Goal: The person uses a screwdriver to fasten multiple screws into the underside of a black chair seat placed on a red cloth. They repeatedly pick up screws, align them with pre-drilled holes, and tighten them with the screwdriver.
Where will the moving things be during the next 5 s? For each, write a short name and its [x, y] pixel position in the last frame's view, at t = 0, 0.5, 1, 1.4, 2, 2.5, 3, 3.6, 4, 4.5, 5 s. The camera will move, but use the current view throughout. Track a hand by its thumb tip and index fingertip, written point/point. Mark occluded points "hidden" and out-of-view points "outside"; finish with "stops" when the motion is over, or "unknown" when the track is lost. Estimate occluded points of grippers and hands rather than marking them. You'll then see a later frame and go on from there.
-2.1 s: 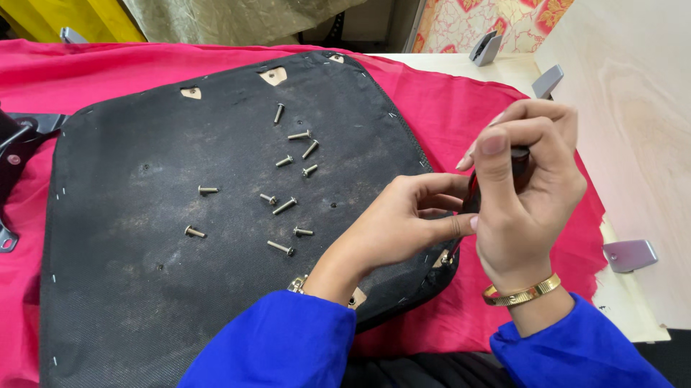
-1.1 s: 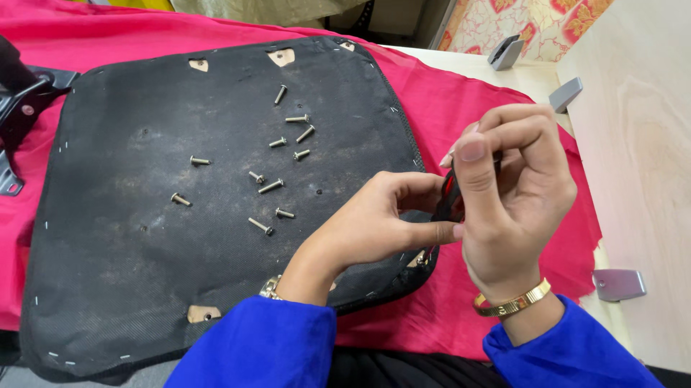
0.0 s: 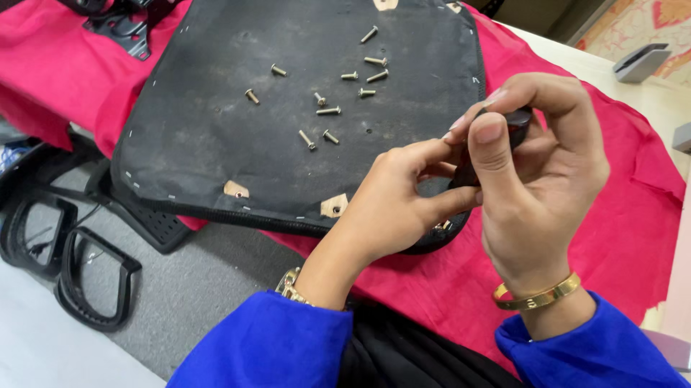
black and red screwdriver: [480, 153] [478, 172] [471, 179] [467, 185] [481, 171] [493, 172] [486, 175] [492, 179] [503, 182] [508, 178] [501, 181]
left hand: [482, 199]/[478, 160] [489, 206]/[477, 167] [487, 212]/[481, 179] [485, 210]/[477, 176] [498, 211]/[491, 178] [498, 211]/[495, 168] [498, 214]/[493, 183] [505, 218]/[502, 191] [509, 221]/[508, 191] [515, 220]/[516, 186] [510, 223]/[504, 194]
right hand: [495, 118]/[488, 123] [479, 133]/[475, 135] [497, 135]/[481, 139] [493, 145]/[481, 142] [525, 140]/[501, 125] [545, 133]/[519, 125] [534, 149]/[517, 130] [540, 161]/[522, 135] [554, 162]/[532, 144] [563, 161]/[538, 138] [555, 167]/[526, 140]

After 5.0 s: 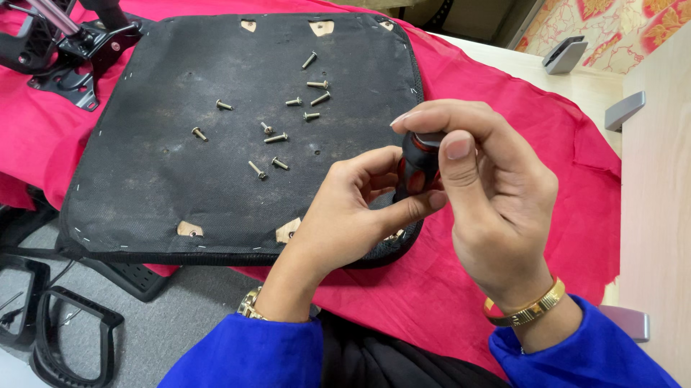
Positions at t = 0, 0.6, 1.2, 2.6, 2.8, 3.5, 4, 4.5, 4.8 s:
right hand: [444, 147]/[424, 126] [434, 152]/[425, 124] [431, 141]/[429, 139] [426, 154]/[427, 134] [444, 139]/[429, 122] [417, 156]/[424, 140] [412, 150]/[419, 126] [432, 139]/[428, 132] [431, 150]/[433, 128]

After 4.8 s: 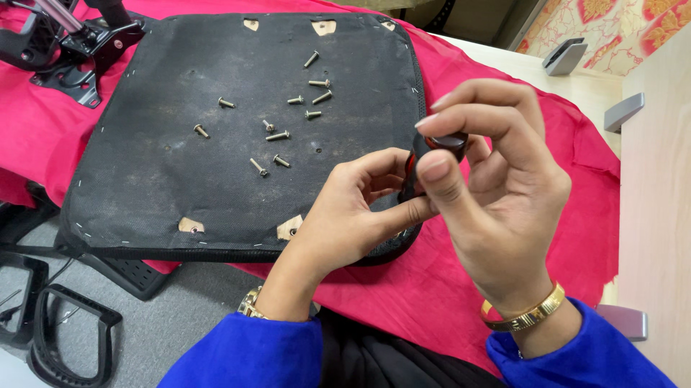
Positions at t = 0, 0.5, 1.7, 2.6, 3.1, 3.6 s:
black and red screwdriver: [422, 167] [427, 167] [389, 173] [339, 130] [337, 133] [342, 149]
silver screw: hidden hidden [400, 228] [377, 216] stops
left hand: [439, 209]/[437, 179] [433, 231]/[437, 185] [400, 241]/[409, 222] [381, 227]/[379, 214] [387, 224]/[381, 212] [379, 225]/[382, 212]
right hand: [433, 146]/[436, 124] [417, 157]/[423, 127] [396, 133]/[400, 127] [334, 68]/[363, 98] [343, 74]/[371, 98] [342, 92]/[365, 104]

